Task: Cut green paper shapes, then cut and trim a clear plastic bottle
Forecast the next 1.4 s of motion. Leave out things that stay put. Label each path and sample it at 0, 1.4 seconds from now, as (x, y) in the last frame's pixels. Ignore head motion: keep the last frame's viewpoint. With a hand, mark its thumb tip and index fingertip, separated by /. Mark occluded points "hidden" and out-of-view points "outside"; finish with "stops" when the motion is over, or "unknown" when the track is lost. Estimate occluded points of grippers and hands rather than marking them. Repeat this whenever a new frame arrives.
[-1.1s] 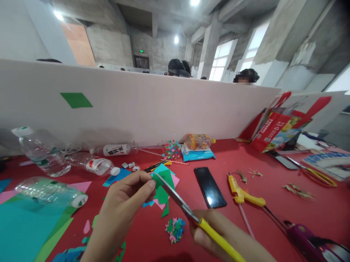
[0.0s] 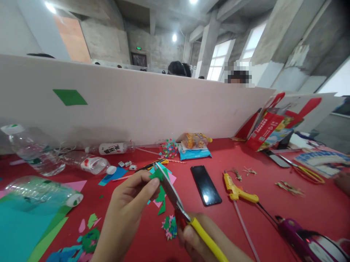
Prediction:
small green paper cutout: (157, 175) (148, 175)
left hand: (156, 180)/(154, 191) (146, 174)/(145, 182)
right hand: (187, 227)/(184, 244) (183, 235)/(176, 240)

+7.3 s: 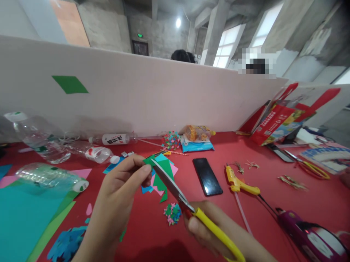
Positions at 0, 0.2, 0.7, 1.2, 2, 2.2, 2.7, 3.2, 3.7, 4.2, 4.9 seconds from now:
left hand: (150, 167)/(149, 173) (149, 168)/(148, 175) (147, 171)/(146, 174) (146, 170)/(144, 177) (151, 165)/(150, 175) (151, 165)/(151, 173) (155, 169)/(154, 175) (155, 168)/(153, 176) (150, 165)/(149, 173) (145, 164)/(144, 172) (144, 168)/(144, 178)

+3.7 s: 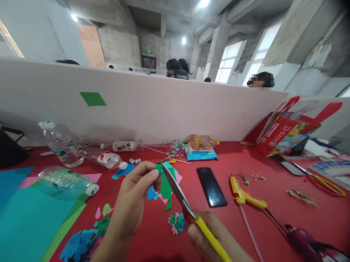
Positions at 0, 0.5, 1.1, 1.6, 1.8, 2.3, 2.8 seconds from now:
yellow-handled scissors: (193, 215) (193, 218) (197, 219) (198, 219) stops
right hand: (189, 226)/(199, 241) (190, 228)/(194, 243) (196, 234)/(189, 234) (195, 230)/(194, 242) (191, 229)/(202, 241) (197, 235)/(193, 239) (197, 231)/(192, 230)

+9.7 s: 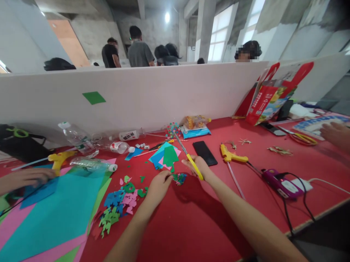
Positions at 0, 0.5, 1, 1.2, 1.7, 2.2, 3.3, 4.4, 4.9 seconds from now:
yellow-handled scissors: (189, 156) (193, 159) (193, 157) (193, 158) (194, 140) (191, 142) (195, 141) (179, 159) (179, 160)
larger green paper piece with pointed tail: (170, 156) (170, 156) (172, 153) (172, 153) (178, 149) (179, 144) (179, 143) (149, 134) (149, 134)
left hand: (176, 174)/(174, 179) (178, 175)/(176, 176) (170, 164)/(170, 161) (170, 163)/(169, 158) (181, 151)/(180, 148) (183, 151)/(180, 157) (184, 150)/(183, 154) (157, 139)/(156, 143) (158, 140)/(158, 143)
right hand: (181, 161)/(181, 163) (185, 162)/(185, 166) (184, 160)/(188, 168) (184, 160)/(190, 166) (184, 148)/(187, 151) (183, 151)/(187, 153) (182, 147)/(187, 153) (173, 167)/(180, 171) (173, 162)/(181, 174)

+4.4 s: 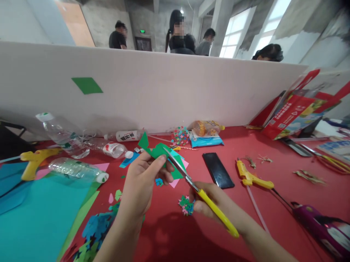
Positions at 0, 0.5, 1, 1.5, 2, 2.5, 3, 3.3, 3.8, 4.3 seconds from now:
yellow-handled scissors: (196, 188) (198, 190) (200, 193) (200, 193) (200, 193) (200, 193) (201, 194) (202, 193) (198, 194) (199, 195)
larger green paper piece with pointed tail: (160, 152) (161, 153) (161, 154) (160, 155) (159, 156) (160, 155) (161, 164) (163, 161) (164, 159) (166, 158)
right hand: (192, 207)/(196, 204) (193, 199)/(198, 212) (196, 201)/(201, 213) (195, 203)/(202, 212) (194, 202)/(202, 211) (194, 202)/(202, 211) (196, 203)/(208, 212) (201, 202)/(200, 217) (194, 201)/(203, 222) (193, 204)/(199, 222)

